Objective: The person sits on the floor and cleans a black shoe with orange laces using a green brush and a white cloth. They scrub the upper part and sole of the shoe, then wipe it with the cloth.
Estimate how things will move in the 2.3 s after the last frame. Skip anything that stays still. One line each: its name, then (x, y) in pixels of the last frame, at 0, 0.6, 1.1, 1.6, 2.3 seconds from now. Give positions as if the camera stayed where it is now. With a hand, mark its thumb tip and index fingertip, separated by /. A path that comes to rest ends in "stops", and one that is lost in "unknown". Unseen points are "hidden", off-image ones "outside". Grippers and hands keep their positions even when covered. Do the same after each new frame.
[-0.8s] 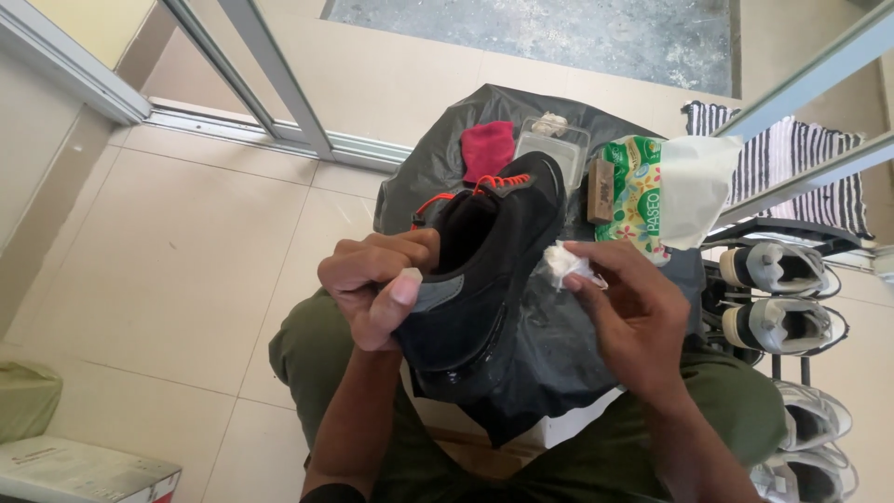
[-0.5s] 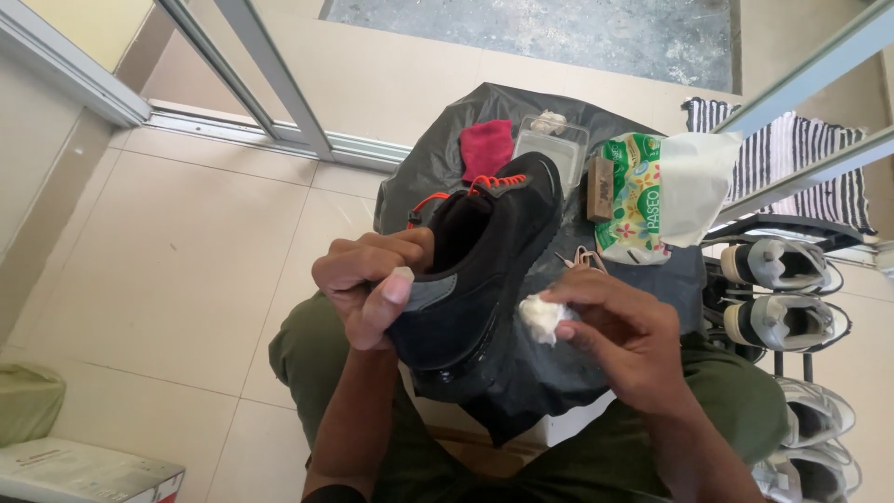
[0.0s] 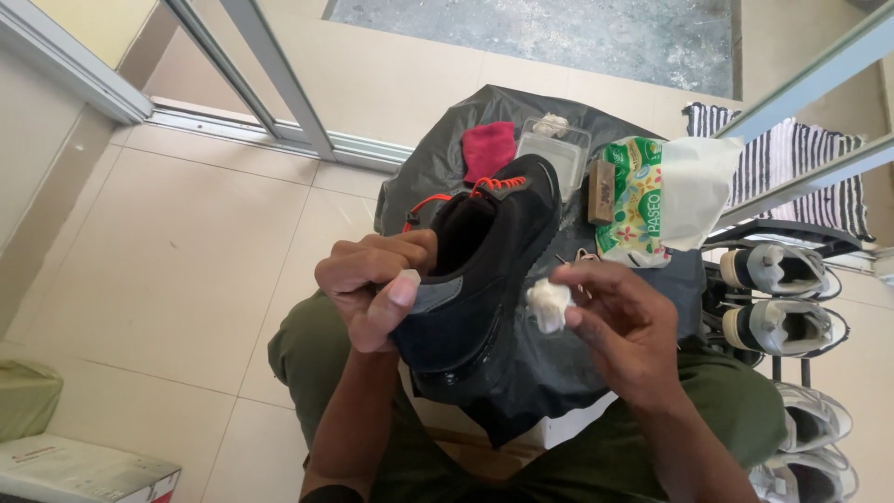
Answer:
black shoe with orange laces: (476, 272) (472, 274) (489, 280) (478, 266) (417, 252)
crumpled white tissue: (549, 303) (557, 284) (545, 294) (537, 343) (572, 297)
left hand: (414, 280)/(410, 306) (421, 278)/(413, 301) (450, 295)/(437, 319) (444, 280)/(423, 300) (378, 250)/(377, 278)
right hand: (565, 319)/(555, 284) (564, 298)/(562, 257) (539, 308)/(541, 272) (544, 355)/(551, 323) (490, 165)/(482, 160)

